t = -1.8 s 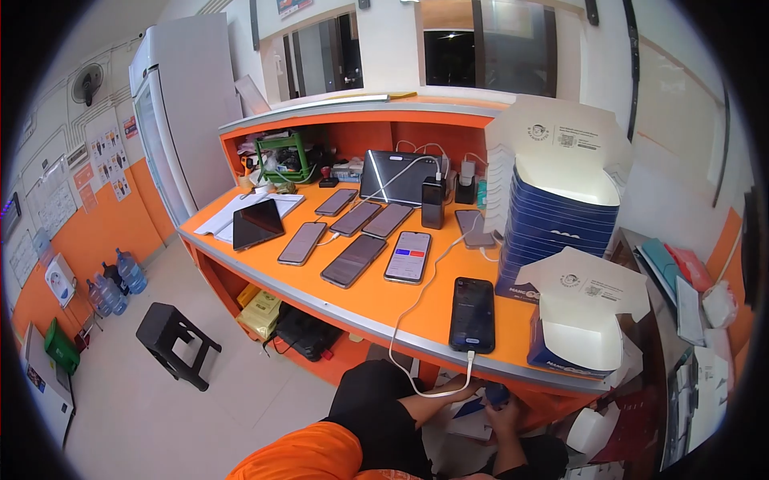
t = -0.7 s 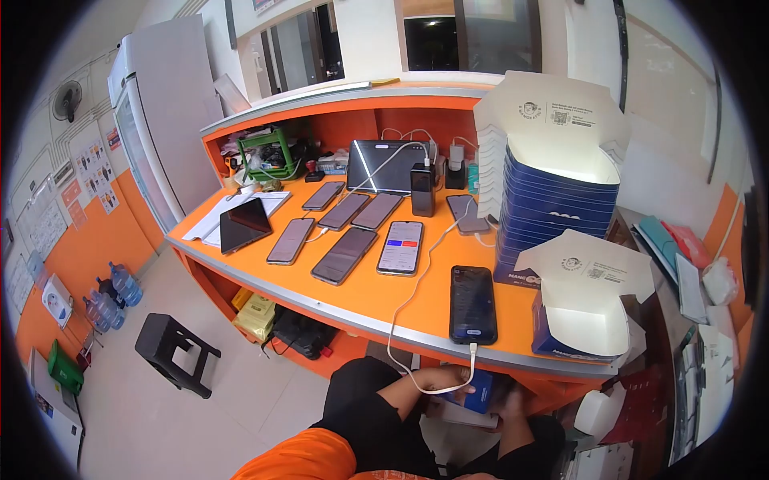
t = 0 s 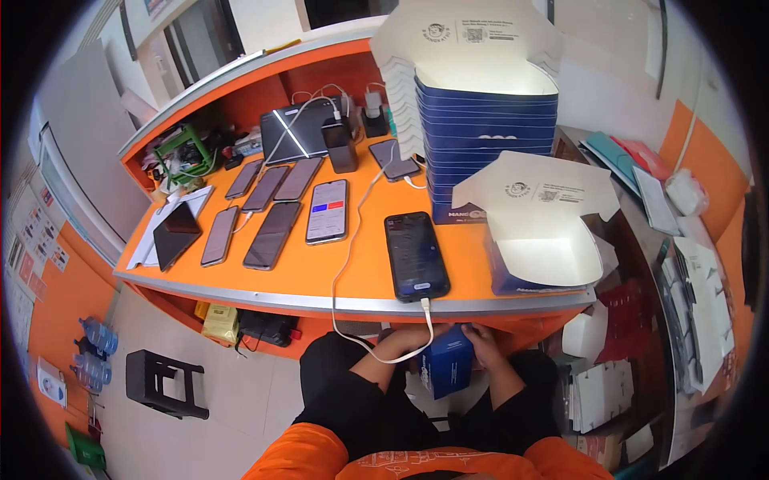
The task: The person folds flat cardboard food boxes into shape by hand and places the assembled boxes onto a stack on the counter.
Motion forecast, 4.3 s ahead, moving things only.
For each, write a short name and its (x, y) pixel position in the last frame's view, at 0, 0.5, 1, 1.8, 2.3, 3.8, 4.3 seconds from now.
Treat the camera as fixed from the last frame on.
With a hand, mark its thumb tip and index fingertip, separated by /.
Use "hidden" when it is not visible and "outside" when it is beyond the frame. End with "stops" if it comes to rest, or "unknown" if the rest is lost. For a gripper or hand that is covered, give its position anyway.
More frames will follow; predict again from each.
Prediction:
blue and white cardboard food box: (446, 361) (444, 364) (444, 359) (435, 367) (433, 364) (453, 343) (446, 345)
left hand: (450, 328)/(445, 330) (449, 346)/(450, 333) (448, 344)/(443, 336) (447, 343)/(443, 349) (443, 344)/(444, 345) (448, 308)/(449, 307) (451, 322)/(448, 320)
right hand: (463, 327)/(460, 322) (463, 330)/(464, 324) (476, 323)/(474, 323) (455, 337)/(455, 322) (455, 342)/(453, 331) (476, 336)/(473, 325) (467, 337)/(464, 325)

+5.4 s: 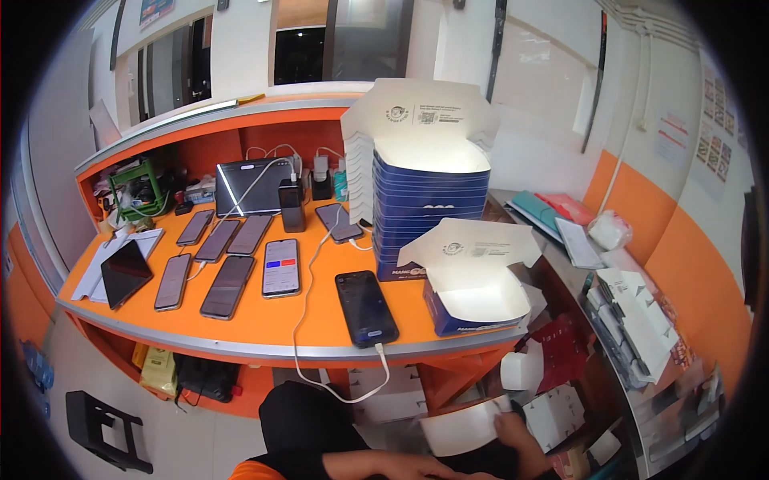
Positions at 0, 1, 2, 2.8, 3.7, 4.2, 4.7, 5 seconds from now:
blue and white cardboard food box: (464, 427) (503, 262) (496, 264) (488, 265) (489, 268) (494, 272) stops
short stack of blue food boxes: (475, 292) (479, 303) (478, 314) (475, 311) (469, 310) (478, 322) (482, 325) (481, 328)
left hand: outside (470, 318)/(461, 301) (482, 328)/(458, 312) (477, 334)/(465, 315) (478, 332)/(470, 317) (454, 299)/(448, 281) (449, 301)/(447, 294) (445, 300)/(446, 292)
right hand: (494, 421)/(496, 424) (524, 277)/(521, 272) (528, 253)/(544, 247) (489, 320)/(494, 314) (488, 322)/(490, 315) (474, 307)/(488, 298) (471, 299)/(486, 289) (468, 299)/(483, 292)

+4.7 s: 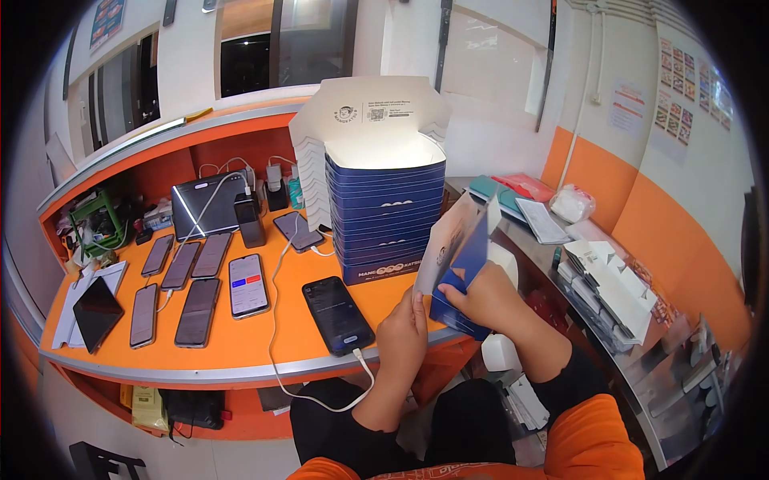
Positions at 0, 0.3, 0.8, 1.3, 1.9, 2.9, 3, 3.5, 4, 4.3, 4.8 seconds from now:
blue and white cardboard food box: (469, 258) (464, 258) (470, 261) (464, 260) (476, 270) (478, 269) (480, 269) (489, 273) (483, 278) (485, 278) (539, 228)
short stack of blue food boxes: (457, 314) (455, 317) (458, 319) (459, 321) (463, 330) (469, 329) (470, 330) (470, 325) (464, 322) (461, 323) (534, 264)
left hand: (419, 296)/(417, 290) (416, 297)/(415, 288) (427, 301)/(420, 288) (430, 306)/(419, 294) (427, 306)/(424, 309) (438, 309)/(427, 309) (442, 309)/(428, 312) (463, 321)/(419, 295) (478, 346)/(427, 295) (478, 344)/(434, 287) (376, 303)/(372, 265)
right hand: (442, 291)/(455, 279) (438, 292)/(453, 282) (445, 285)/(449, 276) (438, 290)/(444, 280) (440, 293)/(449, 285) (444, 294)/(446, 304) (444, 297)/(445, 306) (461, 298)/(450, 296) (519, 277)/(519, 283) (527, 289)/(525, 276) (548, 230)/(537, 217)

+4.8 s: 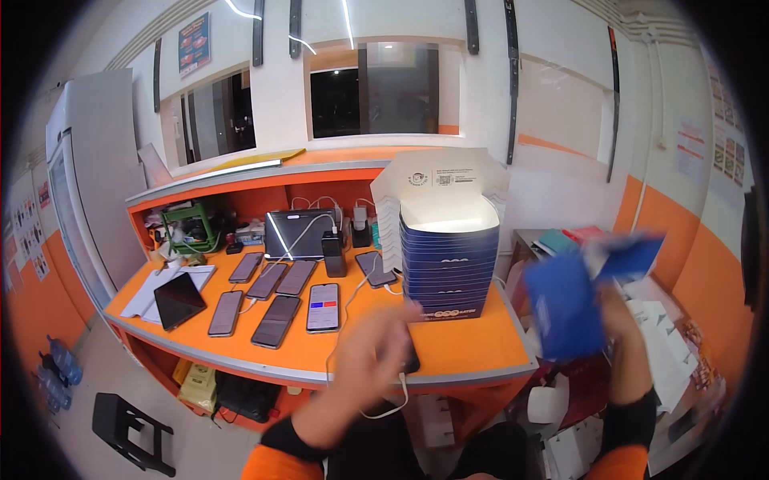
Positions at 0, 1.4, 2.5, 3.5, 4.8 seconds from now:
blue and white cardboard food box: (571, 292) (451, 183) (441, 184) (442, 187) (447, 183)
short stack of blue food boxes: (562, 324) (447, 220) hidden hidden hidden
left hand: (410, 337)/(412, 310) (415, 224)/(402, 216) (441, 247)/(427, 232) (451, 254)/(440, 234) (454, 253)/(446, 238)
right hand: (578, 294)/(573, 281) (502, 197)/(501, 201) (431, 213)/(443, 197) (443, 220)/(454, 216) (439, 210)/(446, 194)

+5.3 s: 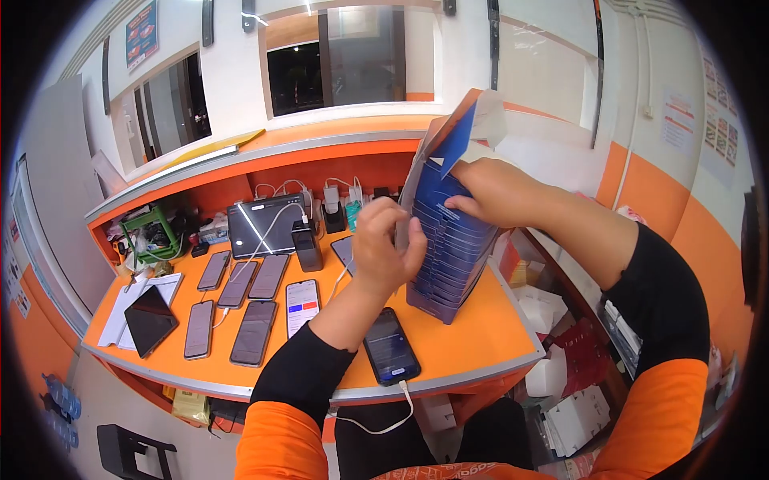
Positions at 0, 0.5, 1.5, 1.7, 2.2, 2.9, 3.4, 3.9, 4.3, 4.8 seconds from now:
blue and white cardboard food box: (452, 156) (453, 154) (459, 161) (466, 157) (459, 176) (462, 179) (452, 173) (455, 175) (451, 172) (447, 163)
tall stack of blue food boxes: (449, 250) (450, 248) (455, 256) (461, 255) (459, 256) (467, 254) (456, 248) (454, 247) (451, 243) (448, 242)
left hand: (416, 225)/(400, 208) (406, 191)/(406, 210) (408, 193)/(404, 210) (416, 195)/(415, 206) (387, 184)/(377, 176) (460, 249)/(456, 193) (444, 237)/(410, 167) (442, 245)/(422, 178) (424, 227)/(387, 173) (355, 198)/(321, 129)
right hand: (452, 202)/(454, 174) (428, 187)/(441, 172) (427, 204)/(433, 202) (431, 195)/(436, 195) (438, 163)/(457, 187) (502, 182)/(510, 192) (514, 190)/(505, 158) (500, 204)/(505, 164) (511, 219)/(513, 172) (630, 342)/(656, 313)

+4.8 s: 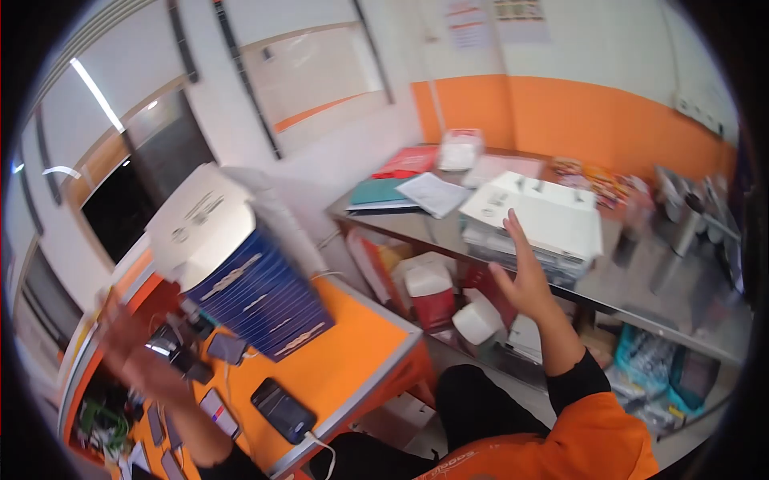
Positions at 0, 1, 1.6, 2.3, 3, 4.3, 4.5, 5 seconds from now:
blue and white cardboard food box: (535, 212) (528, 197) (503, 429) (415, 409) (418, 417) (384, 423) (380, 428) (382, 431)
left hand: (124, 356)/(95, 316) outside/(353, 474) (492, 461)/(485, 441) (401, 436)/(395, 427) (410, 427)/(408, 423) (368, 424)/(362, 416) (369, 426)/(364, 418) (374, 433)/(375, 420)
right hand: (494, 269)/(505, 223) (560, 216)/(575, 218) (511, 431)/(501, 427) (438, 395)/(439, 388) (435, 407)/(434, 406) (396, 405)/(397, 399) (388, 413)/(387, 401) (387, 420)/(385, 408)

